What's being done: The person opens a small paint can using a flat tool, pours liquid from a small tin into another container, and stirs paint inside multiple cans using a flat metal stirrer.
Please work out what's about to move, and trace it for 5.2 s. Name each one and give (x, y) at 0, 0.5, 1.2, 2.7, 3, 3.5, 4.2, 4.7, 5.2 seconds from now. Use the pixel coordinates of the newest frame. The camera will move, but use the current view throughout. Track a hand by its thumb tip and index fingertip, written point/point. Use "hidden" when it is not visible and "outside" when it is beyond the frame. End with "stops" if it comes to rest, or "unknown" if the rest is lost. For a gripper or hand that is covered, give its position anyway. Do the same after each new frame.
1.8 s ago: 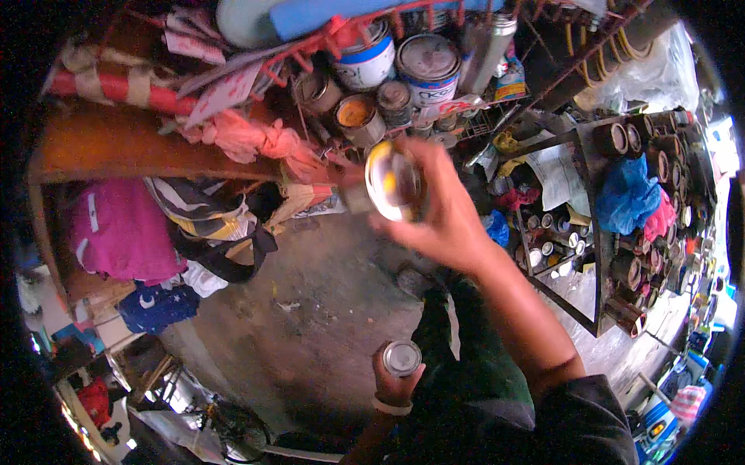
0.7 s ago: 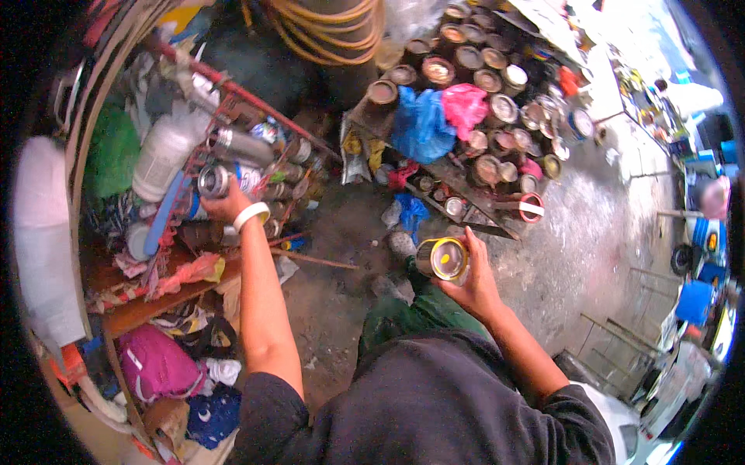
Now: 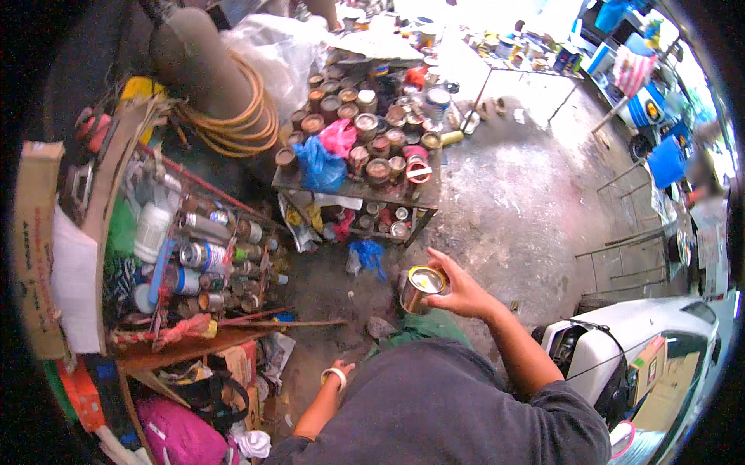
small yellow paint can: (421, 287) (520, 262) (586, 201) (517, 75) (505, 73) (490, 67) stops
yellow paint can lid: (426, 280) (526, 259) (596, 194) (525, 64) (513, 62) (496, 57) stops
left hand: (356, 365)/(344, 361) (357, 318)/(343, 312) (547, 224)/(545, 200) (525, 81)/(508, 69) (512, 78)/(497, 67) (495, 75)/(483, 60) (499, 72)/(490, 62) stops
right hand: (428, 297)/(433, 246) (507, 273)/(523, 251) (576, 211)/(600, 193) (545, 104)/(545, 109) (519, 78)/(517, 78) (499, 69)/(499, 67) (516, 67)/(514, 70) stops

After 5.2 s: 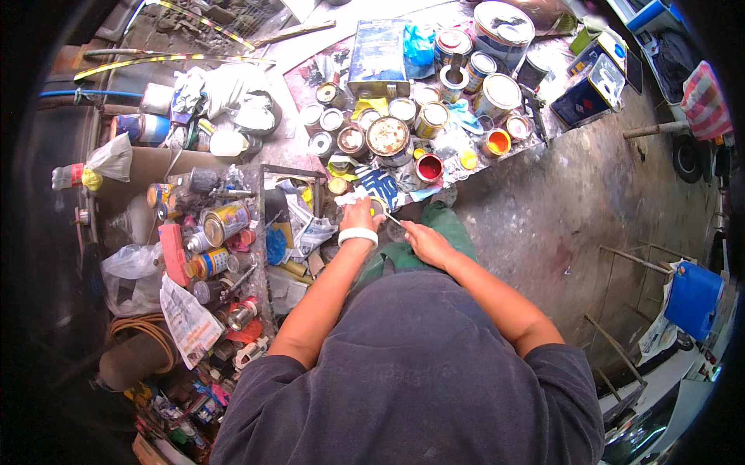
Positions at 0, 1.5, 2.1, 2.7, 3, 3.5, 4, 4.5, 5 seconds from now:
small yellow paint can: (376, 210) (374, 211) (410, 211) (448, 219) (455, 211) (432, 187) (424, 158) (437, 131) (431, 90)
yellow paint can lid: (376, 207) (354, 212) (370, 219) (367, 209) stops
orange-handled screwdriver: (399, 224) (402, 192) stops
flat metal stirrer: (455, 67) (455, 67) (455, 67) (455, 67) (455, 67) (455, 67) (456, 69) (476, 63) (486, 69)
left hand: (381, 220)/(367, 203) (344, 215)/(345, 214) (353, 218)/(367, 203) (360, 212)/(363, 209) (353, 218)/(339, 213) (438, 204)/(411, 169) (437, 175)/(405, 138) (452, 147)/(417, 116) (438, 107)/(414, 78)
right hand: (406, 235)/(403, 224) (373, 229)/(380, 186) (406, 233)/(426, 183) (441, 242)/(474, 191) (441, 233)/(483, 185) (420, 216)/(459, 154) (455, 74)/(462, 64) (489, 55)/(488, 57) (511, 62)/(506, 67)

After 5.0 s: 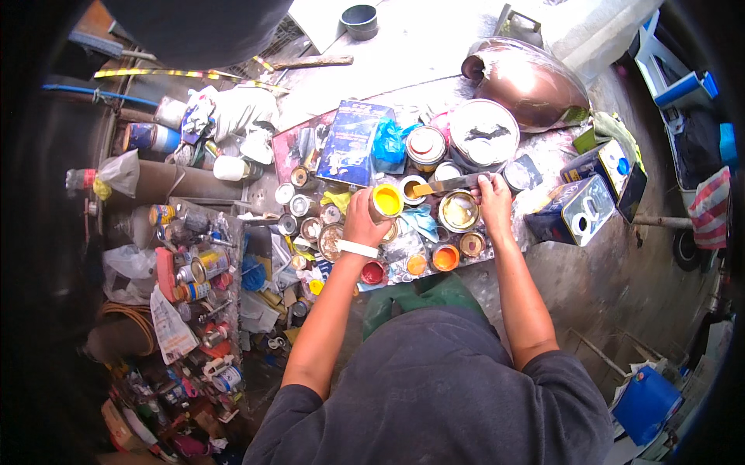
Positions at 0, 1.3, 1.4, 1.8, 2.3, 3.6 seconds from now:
small yellow paint can: (385, 202) (398, 187) (397, 187) (398, 188) (398, 187) (317, 287)
flat metal stirrer: (449, 184) (448, 187) (448, 187) (448, 188) (449, 187) (412, 189)
left hand: (389, 220)/(370, 188) (388, 205)/(391, 172) (388, 206)/(391, 172) (388, 204)/(398, 173) (389, 204)/(397, 172) (342, 285)/(309, 286)
right hand: (481, 176)/(476, 180) (467, 188)/(467, 188) (466, 188)/(466, 188) (463, 191)/(464, 191) (461, 190)/(464, 194) (421, 188)/(423, 184)

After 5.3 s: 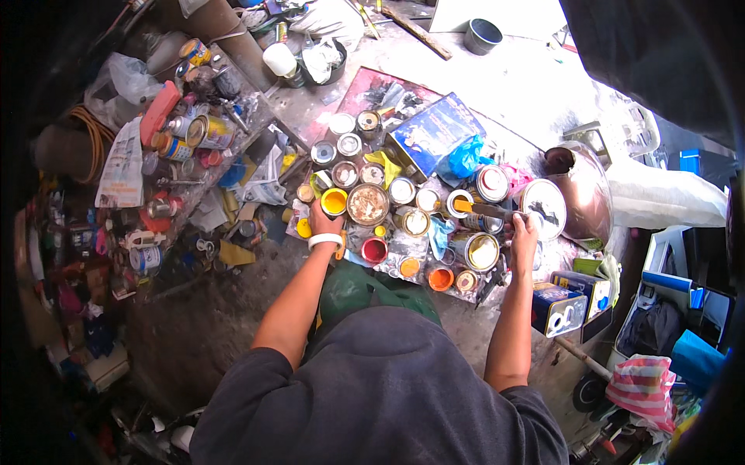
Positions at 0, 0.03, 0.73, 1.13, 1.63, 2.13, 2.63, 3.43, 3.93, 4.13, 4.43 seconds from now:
flat metal stirrer: (487, 210) (486, 210) (467, 203) (466, 202) (461, 201) (473, 203) (442, 269) (325, 351) (318, 358) (314, 361) (329, 348)
open silver can of ochre paint: (460, 205) (460, 205) (460, 205) (460, 205) (457, 201) (460, 202) (428, 266) (323, 337) (318, 343) stops
left hand: (342, 214)/(320, 197) (342, 214)/(321, 197) (340, 216)/(320, 199) (331, 225)/(314, 207) (446, 224)/(446, 188) (453, 213)/(457, 183) (428, 277)/(431, 244) (330, 341)/(320, 318) (326, 346)/(312, 327) stops
right hand: (516, 214)/(511, 214) (516, 214)/(511, 214) (469, 200)/(471, 199) (468, 202)/(470, 200) (464, 202)/(466, 202) (475, 207)/(476, 203) (446, 280)/(449, 268) (330, 357)/(326, 351) (326, 367)/(320, 362) (325, 370)/(317, 364) (337, 355)/(336, 348)

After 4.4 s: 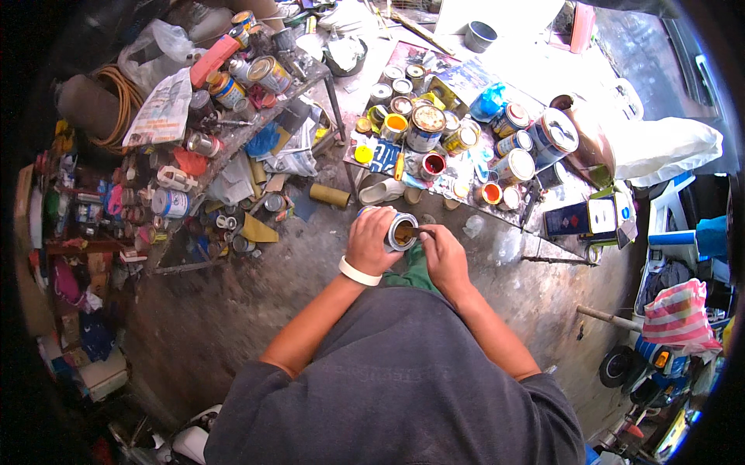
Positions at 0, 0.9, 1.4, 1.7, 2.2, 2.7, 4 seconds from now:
flat metal stirrer: (414, 230) (449, 232) (417, 250) (413, 249) (412, 248) (412, 244) (435, 224)
open silver can of ochre paint: (399, 231) (400, 236) (408, 245) (405, 243) (406, 244) (406, 240) (412, 224)
left hand: (400, 246)/(394, 211) (405, 254)/(393, 215) (408, 264)/(406, 227) (409, 264)/(405, 226) (407, 262)/(402, 224) (406, 258)/(401, 219) (410, 243)/(394, 206)
right hand: (423, 236)/(421, 228) (490, 230)/(483, 229) (423, 256)/(424, 249) (420, 258)/(420, 252) (421, 257)/(420, 248) (421, 256)/(419, 246) (404, 243)/(440, 201)

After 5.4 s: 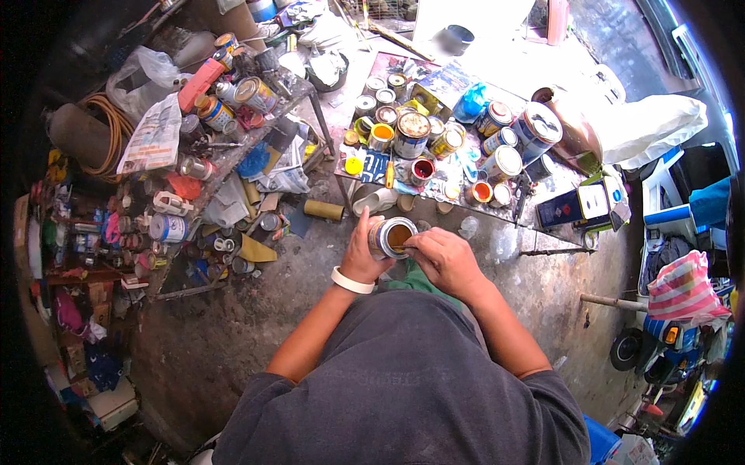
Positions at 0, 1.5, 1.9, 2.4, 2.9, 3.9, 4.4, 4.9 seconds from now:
flat metal stirrer: (406, 244) (530, 148) (516, 116) (504, 114) (498, 125) (503, 140) stops
open silver can of ochre paint: (395, 238) (496, 155) (493, 123) (487, 127) (481, 134) stops
left hand: (395, 259)/(365, 208) (492, 180)/(472, 139) (496, 144)/(469, 117) (485, 145)/(464, 118) (476, 156)/(457, 128) (401, 258)/(414, 278) (392, 264)/(397, 274) (397, 226)/(396, 231)
right hand: (415, 250)/(414, 241) (554, 146)/(547, 147) (530, 110)/(528, 116) (511, 108)/(511, 113) (510, 117)/(507, 120) (529, 147)/(524, 147) (527, 151)/(522, 151) (528, 157)/(524, 156)

